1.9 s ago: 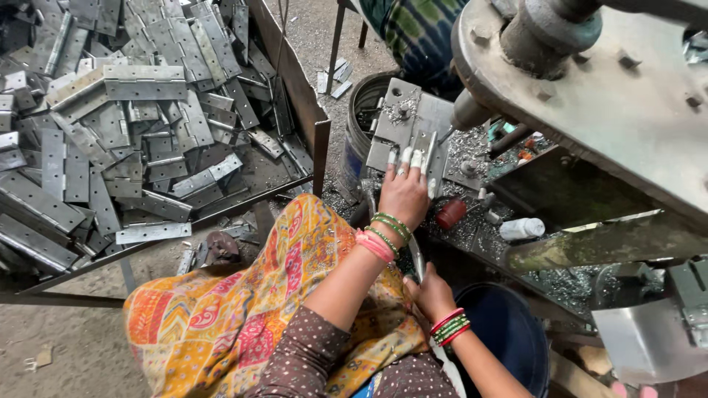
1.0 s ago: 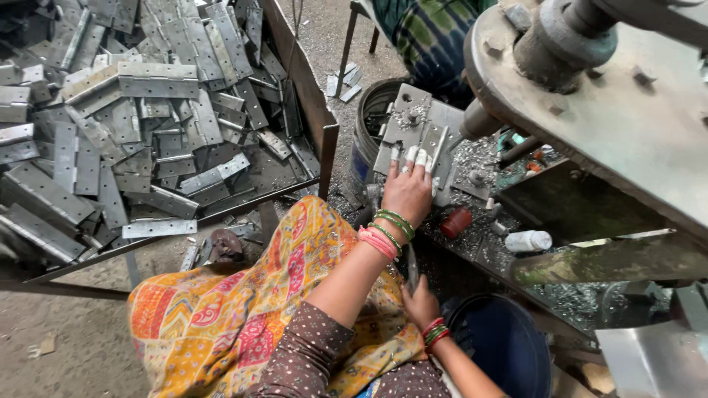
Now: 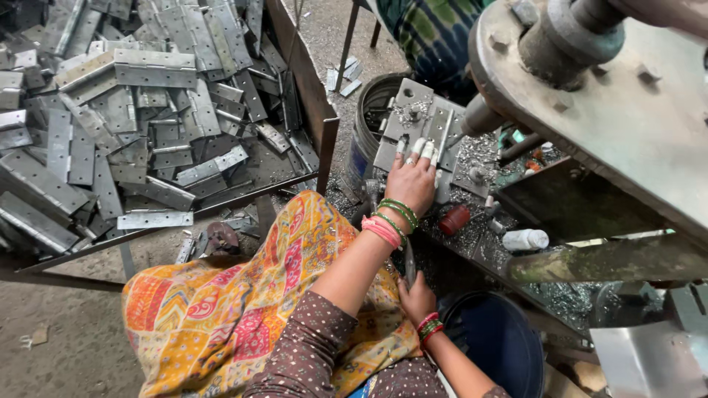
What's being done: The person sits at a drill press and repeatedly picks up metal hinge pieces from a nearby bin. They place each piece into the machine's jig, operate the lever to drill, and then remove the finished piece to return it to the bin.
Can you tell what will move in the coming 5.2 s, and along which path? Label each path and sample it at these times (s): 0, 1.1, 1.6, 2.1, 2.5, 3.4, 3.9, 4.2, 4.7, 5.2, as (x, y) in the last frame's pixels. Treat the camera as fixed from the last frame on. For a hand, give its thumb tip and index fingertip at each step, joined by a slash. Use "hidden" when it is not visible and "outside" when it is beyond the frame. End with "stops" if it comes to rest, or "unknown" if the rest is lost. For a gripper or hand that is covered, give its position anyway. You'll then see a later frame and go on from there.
metal lever handle: (409, 262) (439, 258) (443, 252) (437, 251) (432, 253) (428, 254) stops
steel hinge: (163, 192) (163, 192) (156, 183) (209, 188) (384, 138) (425, 167) (423, 172) (415, 165) (411, 153) (413, 157)
left hand: (432, 174)/(430, 166) (312, 183)/(304, 167) (192, 195)/(160, 181) (220, 198)/(199, 197) (377, 166)/(376, 145) (414, 198)/(412, 181) (408, 195)/(408, 179) (402, 169)/(402, 145) (400, 178)/(411, 162) (402, 182)/(399, 162)
right hand: (400, 277)/(415, 274) (425, 277)/(436, 279) (430, 276)/(441, 280) (425, 275)/(436, 277) (420, 276)/(434, 277) (414, 275)/(429, 276) stops

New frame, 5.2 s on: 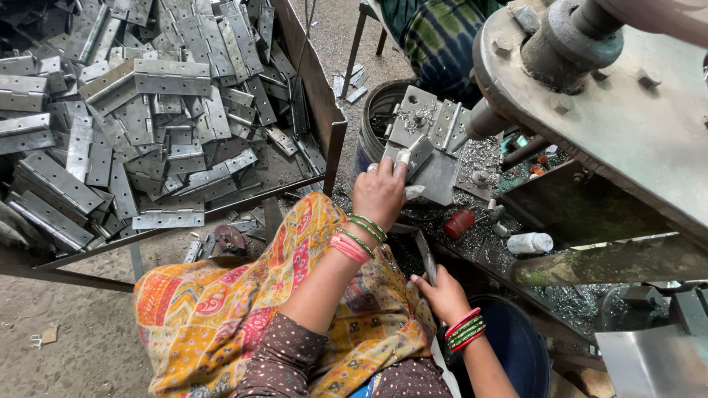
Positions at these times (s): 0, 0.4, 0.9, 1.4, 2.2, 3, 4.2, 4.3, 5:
steel hinge: (451, 127) (451, 127) (451, 127) (463, 114) (456, 111) hidden hidden hidden hidden
steel hinge: (413, 159) (416, 156) (426, 177) (446, 161) (439, 159) (449, 139) (454, 190) (457, 178) (439, 170)
left hand: (402, 184)/(399, 164) (408, 175)/(402, 170) (424, 204)/(414, 182) (436, 189)/(434, 172) (429, 187)/(426, 181) (436, 174)/(432, 161) (450, 195)/(452, 183) (461, 183)/(460, 176) (432, 199)/(427, 180)

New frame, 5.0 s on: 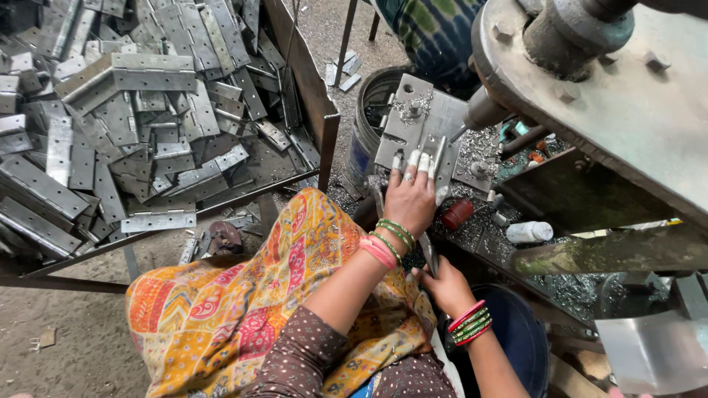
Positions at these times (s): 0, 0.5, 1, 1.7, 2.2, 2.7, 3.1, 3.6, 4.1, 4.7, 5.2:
metal lever handle: (428, 254) (427, 252) (428, 256) (421, 256) (444, 247) (446, 253) (434, 250) (430, 254) (414, 263) (418, 259) (420, 259)
steel hinge: (437, 161) (438, 150) (445, 139) (454, 115) (453, 122) (453, 122) (453, 122) (453, 122) (452, 109) hidden hidden
steel hinge: (158, 221) (158, 221) (158, 221) (158, 221) (158, 221) (180, 217) (303, 173) (429, 161) (439, 159) (445, 144) (453, 133)
left hand: (431, 191)/(426, 172) (429, 175)/(425, 161) (433, 174)/(430, 164) (438, 149)/(433, 144) (335, 174)/(325, 160) (218, 197)/(221, 198) (304, 160)/(289, 131) (447, 198)/(423, 163) (437, 175)/(430, 157) (433, 178)/(429, 163) (441, 164)/(438, 151)
right hand: (416, 273)/(430, 271) (416, 273)/(435, 273) (419, 273)/(438, 273) (412, 272)/(427, 273) (432, 272)/(443, 276) (432, 272)/(446, 276) (421, 270)/(436, 271) (416, 273)/(434, 271) (405, 275)/(421, 273) (405, 276)/(426, 268) (406, 277)/(420, 276)

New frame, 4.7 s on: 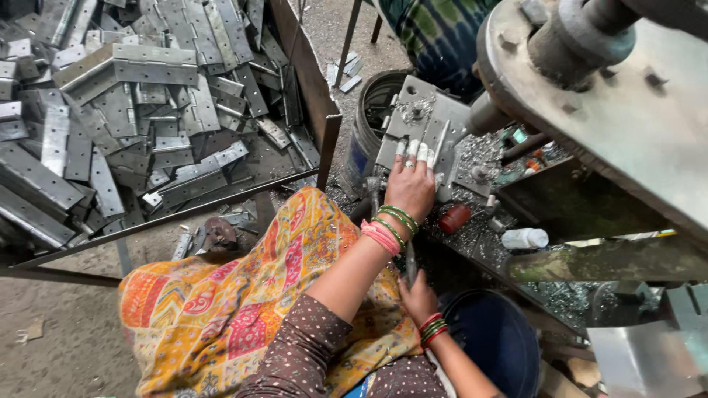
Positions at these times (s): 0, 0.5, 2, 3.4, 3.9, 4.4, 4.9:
metal lever handle: (410, 261) (412, 261) (420, 257) (421, 250) (426, 250) (424, 254) (430, 253)
steel hinge: (438, 145) (446, 134) (430, 164) (435, 141) (446, 133) (446, 120) (441, 122)
left hand: (426, 179)/(422, 165) (434, 166)/(431, 153) (428, 175)/(424, 152) (426, 172)/(422, 159) (438, 163)/(432, 149) (432, 157)/(428, 144) (381, 176)/(378, 166)
right hand: (397, 278)/(418, 270) (398, 279)/(412, 278) (406, 272)/(422, 273) (411, 274)/(427, 275) (414, 275)/(430, 277) (413, 277)/(429, 278) (422, 273)/(435, 278)

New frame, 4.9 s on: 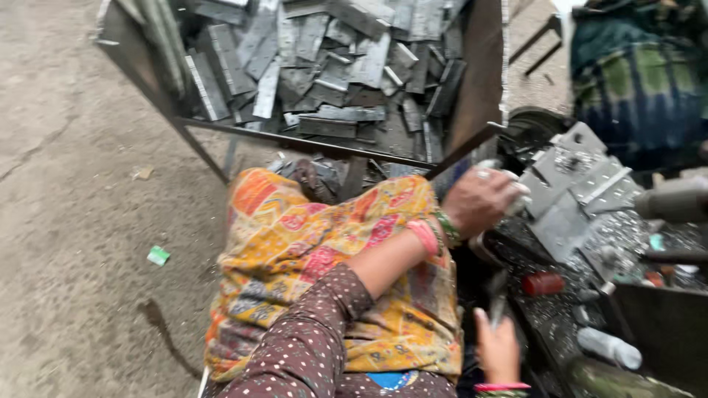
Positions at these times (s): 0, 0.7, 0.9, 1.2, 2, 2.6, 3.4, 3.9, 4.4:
metal lever handle: (498, 298) (513, 297) (506, 294) (500, 292) (487, 297) (471, 293) (489, 295) stops
steel hinge: (604, 187) (604, 187) (604, 187) (604, 187) (616, 178) (623, 168) hidden hidden hidden
steel hinge: (327, 128) (338, 123) (349, 122) (531, 161) (574, 219) (587, 203) (606, 189) (600, 186) (567, 254)
left hand: (512, 203)/(515, 192) (346, 133)/(349, 125) (356, 133)/(360, 127) (501, 180)/(526, 163) (566, 238)/(563, 211) (559, 220)/(562, 204) (561, 214)/(559, 207) (560, 211)/(554, 208) (552, 255)/(565, 248)
right hand: (480, 312)/(488, 324) (489, 307)/(498, 319) (486, 304)/(495, 315) (481, 302)/(490, 313) (464, 308)/(477, 317) (455, 300)/(465, 309) (467, 309)/(479, 320) (467, 306)/(475, 315) (470, 303)/(478, 312)

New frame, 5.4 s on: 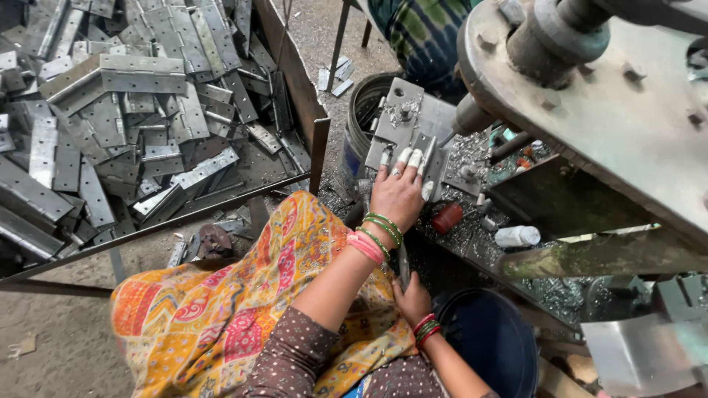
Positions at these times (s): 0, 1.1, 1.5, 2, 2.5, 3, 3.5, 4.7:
metal lever handle: (403, 264) (410, 260) (410, 258) (438, 247) (444, 252) (427, 252) (423, 254) (420, 254)
steel hinge: (427, 163) (437, 131) (444, 110) (441, 120) (441, 120) (441, 120) (442, 114) hidden
steel hinge: (206, 170) (206, 170) (206, 170) (206, 170) (222, 168) (352, 144) (431, 164) (439, 130)
left hand: (418, 186)/(415, 172) (426, 169)/(424, 159) (430, 144)/(429, 138) (298, 175)/(296, 164) (245, 167)/(241, 161) (346, 160)/(344, 134) (430, 191)/(422, 170) (431, 159)/(428, 147)
right hand: (393, 279)/(407, 275) (397, 280)/(410, 278) (399, 272)/(411, 271) (426, 268)/(439, 272) (431, 273)/(445, 277) (416, 272)/(433, 273) (412, 274)/(429, 269) (412, 271)/(426, 273)

